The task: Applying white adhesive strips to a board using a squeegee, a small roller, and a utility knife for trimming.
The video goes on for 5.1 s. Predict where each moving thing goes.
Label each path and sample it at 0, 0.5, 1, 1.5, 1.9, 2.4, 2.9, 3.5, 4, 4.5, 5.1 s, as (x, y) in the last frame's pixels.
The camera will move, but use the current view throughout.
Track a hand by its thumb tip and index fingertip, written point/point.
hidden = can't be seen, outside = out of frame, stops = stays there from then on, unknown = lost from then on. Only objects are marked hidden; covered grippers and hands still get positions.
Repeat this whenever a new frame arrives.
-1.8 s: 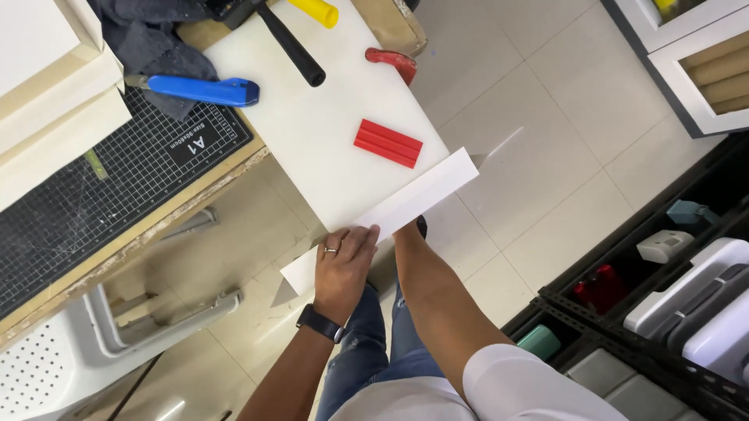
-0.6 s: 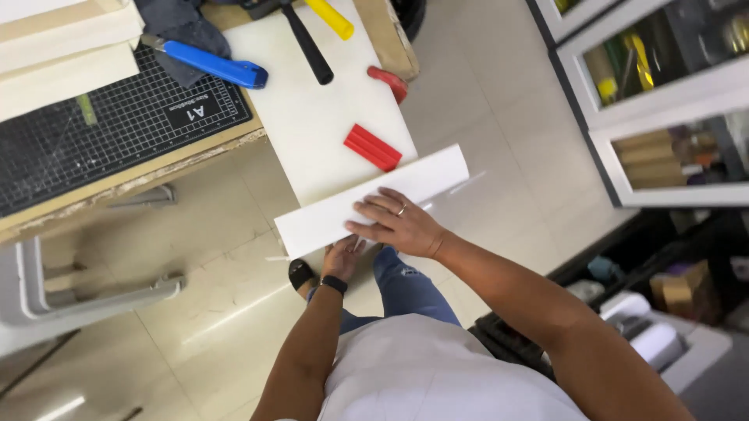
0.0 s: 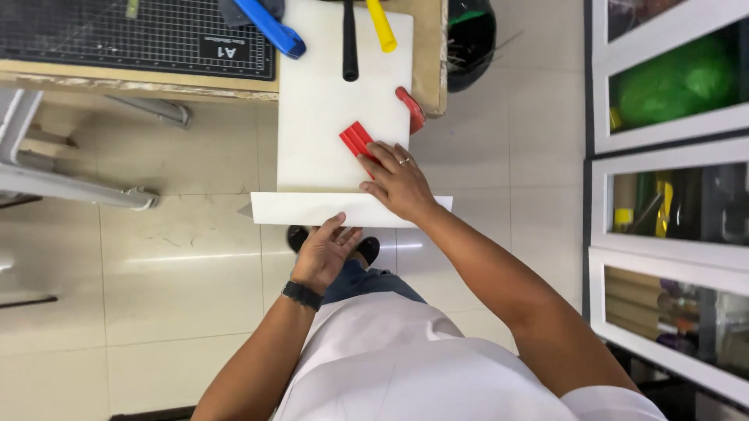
white paper-covered cardboard box piece: (349, 209) (350, 206) (358, 198) (365, 200) (364, 200) (364, 201) (364, 200) (361, 200) (359, 206) (360, 228) (347, 237)
small roller with yellow handle: (379, 21) outside outside outside outside outside outside outside outside (392, 53) (470, 219)
left hand: (344, 217)/(332, 213) (342, 186)/(341, 187) (373, 175)/(346, 189) (391, 180)/(353, 188) (385, 187)/(359, 189) (386, 186)/(357, 188) (383, 187)/(362, 189) (382, 189)/(361, 190) (380, 198)/(364, 192) (355, 222)/(348, 225) (349, 229)/(348, 227)
right hand: (359, 186)/(357, 157) (366, 28)/outside outside outside outside outside outside outside outside (429, 68)/(411, 46) (501, 230)/(485, 225)

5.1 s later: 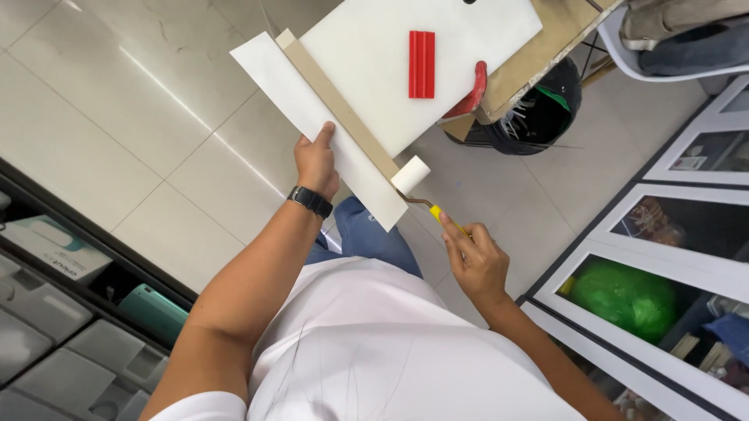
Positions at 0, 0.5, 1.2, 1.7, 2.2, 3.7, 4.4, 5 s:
small roller with yellow handle: (432, 207) (429, 215) (429, 218) (417, 211) (398, 193) (299, 74) (302, 67) (302, 83)
right hand: (449, 236)/(442, 217) (444, 240)/(437, 222) (442, 243)/(437, 225) (431, 237)/(424, 218) (411, 220)/(405, 198) (318, 105)/(307, 75) (323, 96)/(310, 67) (323, 114)/(310, 86)

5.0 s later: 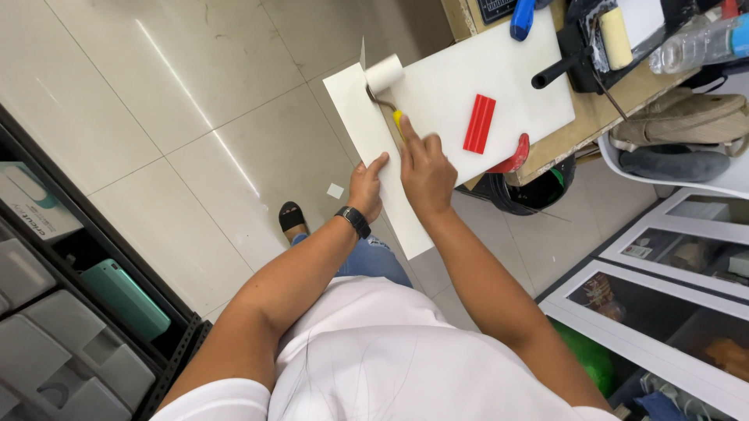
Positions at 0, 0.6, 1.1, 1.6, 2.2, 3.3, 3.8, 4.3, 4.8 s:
white paper-covered cardboard box piece: (379, 158) (377, 155) (375, 154) (375, 155) (383, 153) (389, 153) (402, 148) (442, 109) (453, 108)
red plastic squeegee: (479, 124) (479, 124) (479, 124) (479, 124) (479, 124) (479, 124) (479, 124) (485, 111) (442, 171)
small roller with yellow handle: (396, 113) (408, 145) (401, 129) (397, 122) (435, 194) (534, 235) (615, 79) (617, 49) hidden
left hand: (388, 145)/(391, 152) (387, 146)/(390, 152) (385, 145)/(388, 148) (383, 146)/(386, 147) (388, 152)/(389, 153) (391, 152)/(389, 150) (408, 157)/(397, 153) (445, 144)/(441, 141) (424, 131)/(449, 117)
right hand: (404, 145)/(403, 118) (416, 178)/(416, 155) (406, 161)/(407, 136) (401, 152)/(404, 126) (438, 221)/(441, 203) (524, 263)/(538, 245) (609, 80)/(623, 69) (488, 101)/(517, 94) (505, 138)/(473, 131)

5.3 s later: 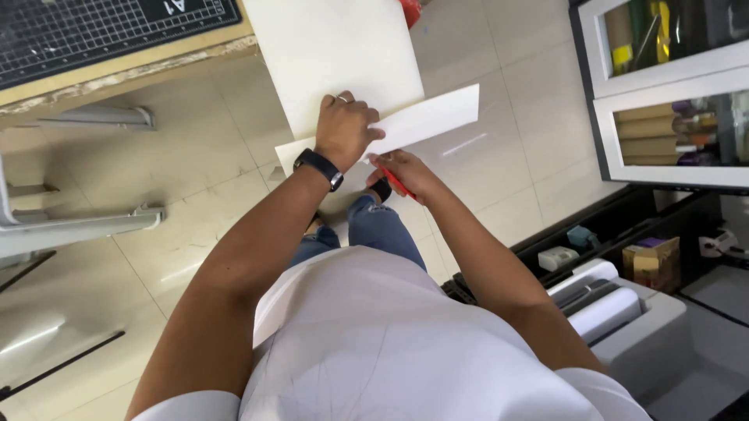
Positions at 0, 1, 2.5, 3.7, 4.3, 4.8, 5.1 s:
white paper-covered cardboard box piece: (384, 129) (379, 127) (376, 136) (374, 140) (373, 137) (368, 148) (369, 142)
red plastic squeegee: (397, 182) (402, 171) (463, 110) (472, 113) (364, 148) (426, 124) (324, 155)
left hand: (383, 135)/(375, 125) (376, 145)/(385, 122) (366, 161)/(368, 120) (352, 152)/(339, 112) (351, 152)/(337, 111) (307, 145)/(268, 109) (309, 187)/(250, 139)
right hand: (371, 158)/(373, 162) (385, 130)/(376, 161) (465, 124)/(480, 96) (474, 132)/(489, 100) (376, 160)/(372, 137) (429, 144)/(436, 111) (337, 174)/(323, 145)

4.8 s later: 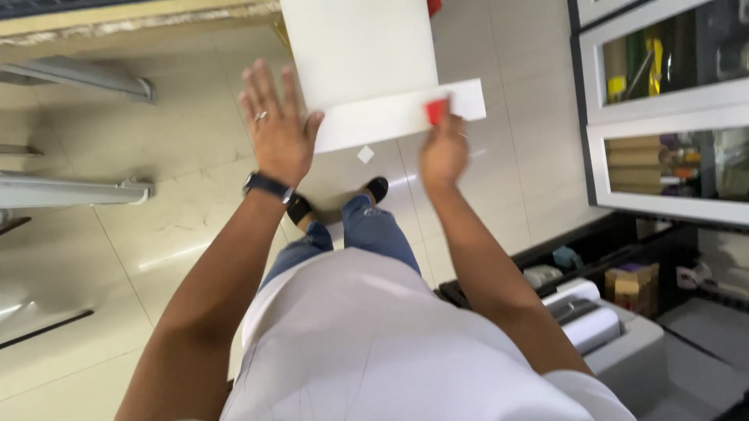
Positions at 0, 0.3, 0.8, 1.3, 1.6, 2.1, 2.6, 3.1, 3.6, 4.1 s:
red plastic squeegee: (437, 112) (332, 131) (340, 126) (370, 115) (319, 132) (319, 154) (293, 139) (321, 145) (308, 131) (329, 147)
left hand: (322, 110)/(287, 68) (316, 158)/(264, 100) (326, 155)/(275, 99) (323, 157)/(271, 101) (323, 158)/(277, 103) (326, 156)/(274, 108) (328, 157)/(275, 103) (321, 153)/(271, 105) (326, 159)/(272, 104) (326, 157)/(270, 106)
right hand: (440, 129)/(450, 95) (346, 148)/(337, 115) (354, 144)/(346, 111) (378, 133)/(378, 95) (340, 141)/(313, 117) (344, 142)/(311, 146) (311, 124)/(285, 129) (328, 137)/(294, 151) (315, 121)/(277, 132) (334, 139)/(302, 150)

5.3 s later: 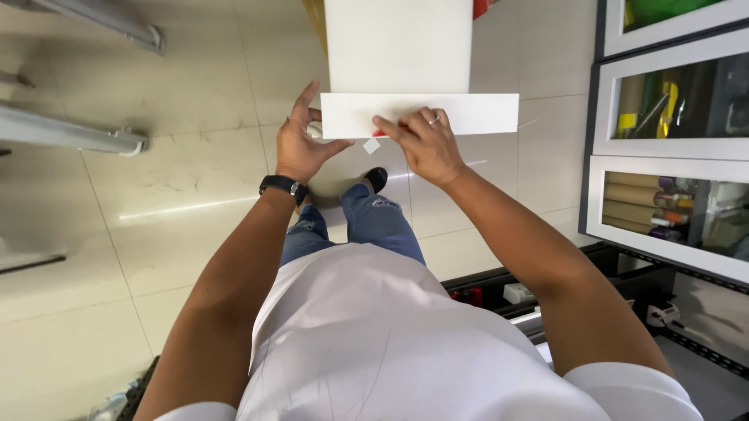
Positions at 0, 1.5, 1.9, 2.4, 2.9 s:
white paper-covered cardboard box piece: (419, 112) (420, 114) (420, 114) (387, 109) (370, 112)
red plastic squeegee: (380, 132) (461, 117) (407, 117) (311, 117) (363, 118)
left hand: (352, 143)/(312, 82) (351, 143)/(312, 82) (348, 142)/(313, 81) (316, 137)/(269, 72) (293, 142)/(246, 78)
right hand: (409, 128)/(377, 120) (459, 131)/(481, 103) (408, 135)/(423, 101) (326, 134)/(319, 97) (374, 144)/(373, 113)

